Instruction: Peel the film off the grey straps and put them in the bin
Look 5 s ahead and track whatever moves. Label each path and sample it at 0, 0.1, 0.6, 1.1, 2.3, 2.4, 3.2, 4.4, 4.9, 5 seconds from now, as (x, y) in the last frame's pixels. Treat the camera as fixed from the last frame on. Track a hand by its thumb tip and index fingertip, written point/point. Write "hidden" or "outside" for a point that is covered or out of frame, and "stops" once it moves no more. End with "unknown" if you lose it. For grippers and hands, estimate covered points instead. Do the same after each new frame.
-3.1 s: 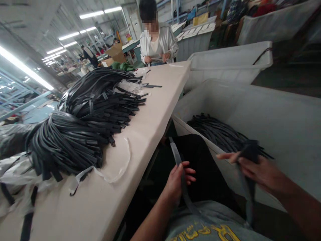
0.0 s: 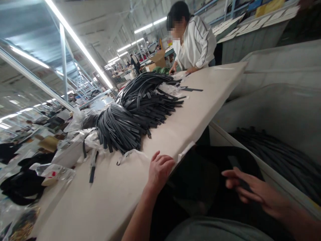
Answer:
grey straps: (240, 175) (219, 171) (199, 189) (202, 194) (199, 189) (201, 188) (222, 188) (235, 201) (248, 226) (234, 220)
translucent film strip: (163, 163) (180, 174) (166, 179) (165, 174) (170, 166) (170, 166) (176, 168) (185, 165) (193, 170) (187, 170)
left hand: (173, 163)/(176, 164) (177, 175)/(182, 175) (169, 184)/(174, 183) (178, 190)/(185, 192) (184, 176)/(185, 182) (183, 176)/(184, 181) (202, 182)/(204, 189) (219, 182)/(223, 186) (232, 199)/(232, 208) (217, 196)/(217, 203)
right hand: (234, 167)/(224, 176) (211, 167)/(205, 176) (193, 202)/(201, 212) (194, 197)/(202, 215) (191, 193)/(196, 201) (193, 195)/(197, 201) (215, 187)/(213, 198) (226, 196)/(229, 222) (227, 202)/(232, 227) (214, 199)/(218, 219)

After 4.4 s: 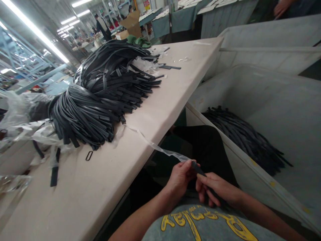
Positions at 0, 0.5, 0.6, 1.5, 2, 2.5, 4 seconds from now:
grey straps: (203, 174) (211, 191) (202, 187) (182, 164) (188, 166) (189, 166) (204, 185)
translucent film strip: (160, 150) (170, 153) (165, 154) (166, 159) (168, 158) hidden hidden
left hand: (191, 160)/(195, 162) (201, 171)/(200, 178) (189, 170)/(189, 176) (179, 164)/(180, 165) (178, 160)/(178, 162) (175, 159)/(176, 161) (196, 156)/(199, 154)
right hand: (196, 172)/(198, 190) (197, 176)/(200, 194) (187, 175)/(189, 189) (185, 165)/(181, 160) (189, 165)/(184, 158) (192, 165)/(186, 157) unknown

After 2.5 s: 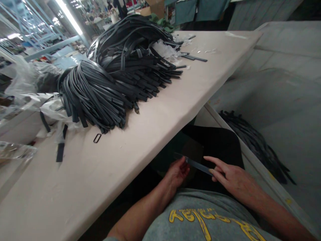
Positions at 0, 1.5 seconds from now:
grey straps: (202, 168) (217, 190)
left hand: (186, 158)/(187, 160) (213, 159)/(215, 158)

